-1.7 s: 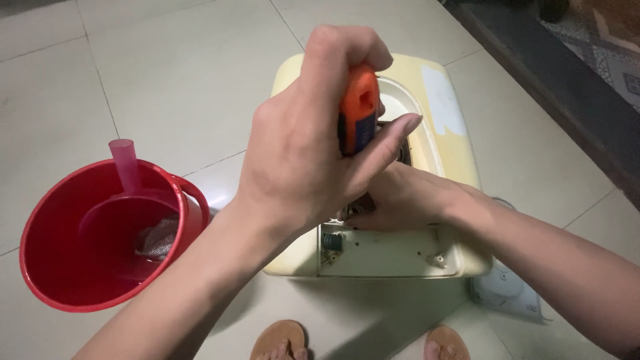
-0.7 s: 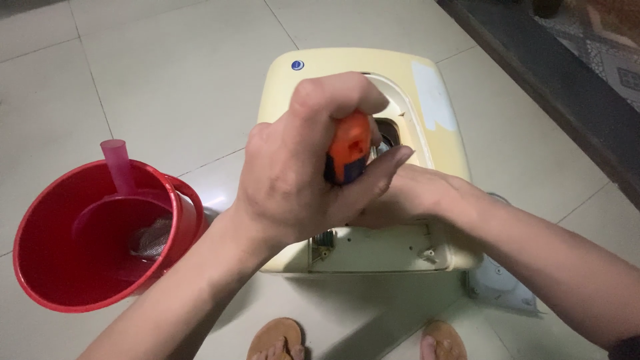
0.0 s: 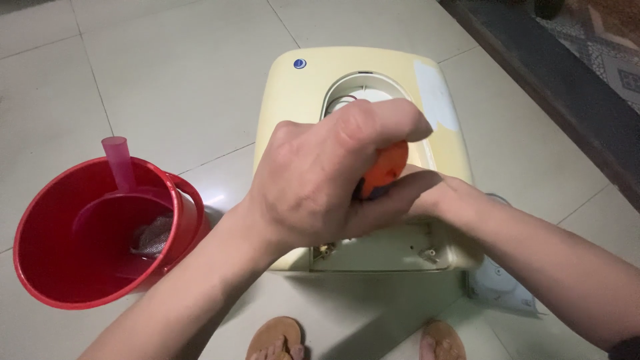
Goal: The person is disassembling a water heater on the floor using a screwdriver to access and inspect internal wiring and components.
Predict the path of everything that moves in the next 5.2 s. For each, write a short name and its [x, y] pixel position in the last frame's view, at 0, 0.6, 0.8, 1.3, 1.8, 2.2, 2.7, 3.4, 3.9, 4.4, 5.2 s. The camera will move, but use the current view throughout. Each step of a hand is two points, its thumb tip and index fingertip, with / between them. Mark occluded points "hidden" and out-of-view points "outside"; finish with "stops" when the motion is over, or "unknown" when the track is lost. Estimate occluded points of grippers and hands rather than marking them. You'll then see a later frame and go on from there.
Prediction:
orange and blue screwdriver: [380, 178] [336, 112] [288, 89] [238, 54] [241, 62] [289, 104] [299, 154] [382, 159] [423, 163] [424, 170] [392, 170]
left hand: [424, 173]/[410, 126] [415, 103]/[348, 32] [363, 65]/[280, 12] outside [220, 23]/[184, 5] [301, 59]/[261, 23] [333, 142]/[294, 98] [405, 157]/[402, 97] [493, 194]/[463, 117] [455, 166]/[490, 130] [420, 118]/[452, 65]
right hand: [360, 192]/[357, 179] [356, 199]/[345, 184] [351, 191]/[329, 144] [364, 130]/[362, 45] [371, 141]/[351, 71] [360, 214]/[312, 168] [358, 217]/[343, 202] [377, 206]/[369, 203] [354, 214]/[366, 212] [351, 219]/[352, 214] [360, 221]/[333, 209]

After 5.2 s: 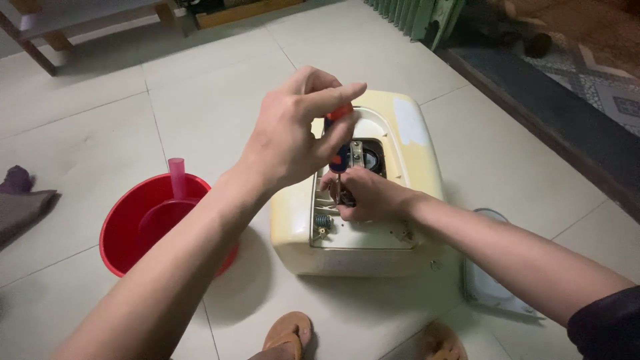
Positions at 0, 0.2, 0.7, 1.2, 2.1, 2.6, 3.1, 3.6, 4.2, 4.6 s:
orange and blue screwdriver: [339, 150] [343, 150] [345, 150] [346, 148] [340, 152] [339, 153] [341, 149] [343, 150] [339, 136] [339, 137]
left hand: [351, 119]/[362, 91] [365, 132]/[374, 96] [367, 124]/[375, 91] [364, 119]/[376, 96] [368, 122]/[363, 96] [368, 116]/[363, 95] [373, 123]/[368, 95] [372, 123]/[372, 94] [344, 128]/[369, 93] [358, 117]/[363, 88]

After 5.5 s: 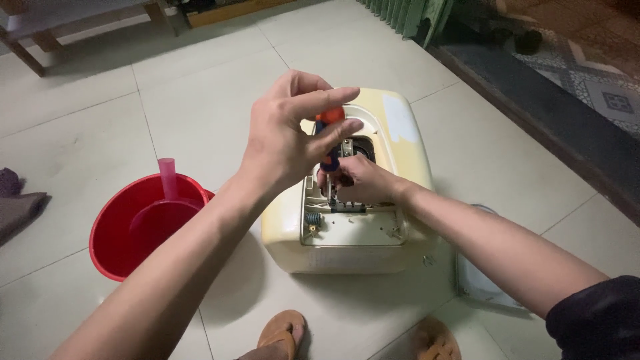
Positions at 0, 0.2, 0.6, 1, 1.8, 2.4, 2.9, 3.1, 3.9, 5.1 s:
orange and blue screwdriver: [329, 150] [331, 140] [332, 136] [331, 136] [334, 139] [334, 135] [333, 134] [329, 137] [324, 133] [325, 131]
left hand: [356, 125]/[355, 95] [331, 124]/[358, 90] [336, 124]/[361, 89] [343, 123]/[359, 86] [365, 129]/[362, 101] [338, 130]/[361, 96] [344, 132]/[358, 101] [368, 130]/[352, 104] [338, 136]/[345, 89] [339, 117]/[347, 81]
right hand: [343, 190]/[323, 188] [344, 193]/[325, 193] [342, 197]/[323, 194] [332, 204]/[324, 201] [331, 202]/[321, 204] [327, 205]/[323, 210] [334, 203]/[325, 209] [335, 203]/[323, 209] [378, 210]/[366, 187] [373, 222]/[367, 206]

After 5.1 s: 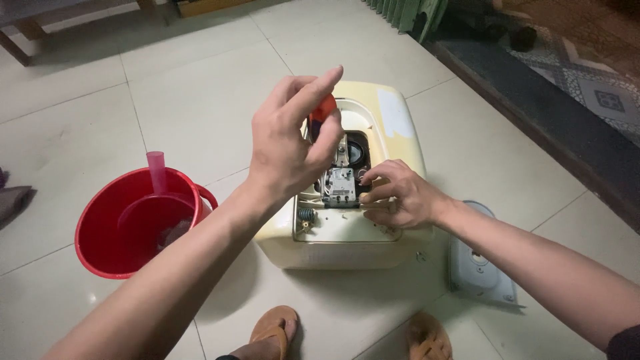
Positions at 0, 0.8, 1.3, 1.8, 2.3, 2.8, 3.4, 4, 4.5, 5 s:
left hand: [332, 111]/[340, 73] [340, 115]/[348, 89] [325, 113]/[342, 91] [332, 118]/[339, 88] [326, 124]/[345, 99] [338, 121]/[349, 101] [340, 122]/[347, 95] [324, 123]/[348, 98] [354, 126]/[357, 95] [352, 127]/[352, 97]

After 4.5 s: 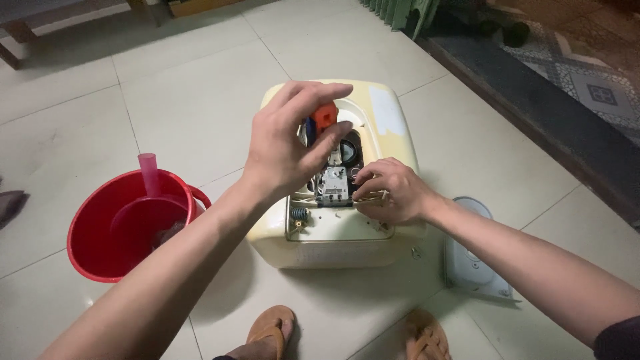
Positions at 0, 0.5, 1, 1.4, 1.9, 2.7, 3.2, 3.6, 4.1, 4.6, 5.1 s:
orange and blue screwdriver: [318, 126] [313, 126] [298, 122] [298, 134] [303, 135] [303, 136] [304, 136] [304, 136] [298, 138] [301, 139] [308, 133]
left hand: [344, 124]/[346, 93] [341, 125]/[341, 95] [308, 124]/[310, 94] [307, 136]/[307, 104] [311, 137]/[314, 107] [312, 140]/[312, 110] [313, 137]/[312, 110] [312, 139]/[312, 111] [306, 139]/[306, 113] [338, 136]/[319, 115] [328, 136]/[320, 80]
right hand: [357, 207]/[356, 199] [358, 207]/[356, 198] [346, 183]/[339, 160] [339, 176]/[334, 166] [340, 174]/[334, 170] [330, 166]/[344, 169] [338, 171]/[343, 167] [339, 173]/[348, 169] [331, 163]/[355, 179] [331, 167]/[342, 170] [342, 168]/[360, 174]

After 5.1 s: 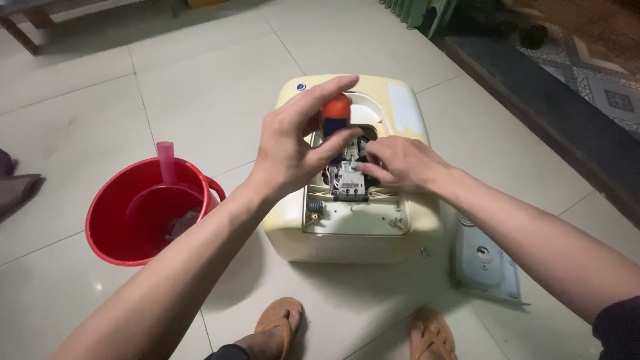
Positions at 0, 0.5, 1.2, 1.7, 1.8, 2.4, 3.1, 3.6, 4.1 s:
orange and blue screwdriver: [335, 126] [325, 117] [323, 114] [323, 150] [319, 149] [321, 137] [338, 123] [334, 128] [331, 128]
left hand: [354, 129]/[350, 73] [334, 118]/[337, 66] [356, 101]/[344, 109] [348, 87]/[327, 143] [338, 91]/[315, 138] [331, 52]/[331, 86] [364, 59]/[350, 84] [352, 56]/[339, 85] [349, 60]/[331, 91]
right hand: [359, 164]/[376, 170] [358, 181]/[370, 170] [375, 189]/[369, 189] [379, 190]/[373, 194] [385, 191]/[379, 194] [382, 196]/[370, 195] [380, 196]/[371, 194] [382, 192]/[374, 190] [377, 192]/[374, 186]

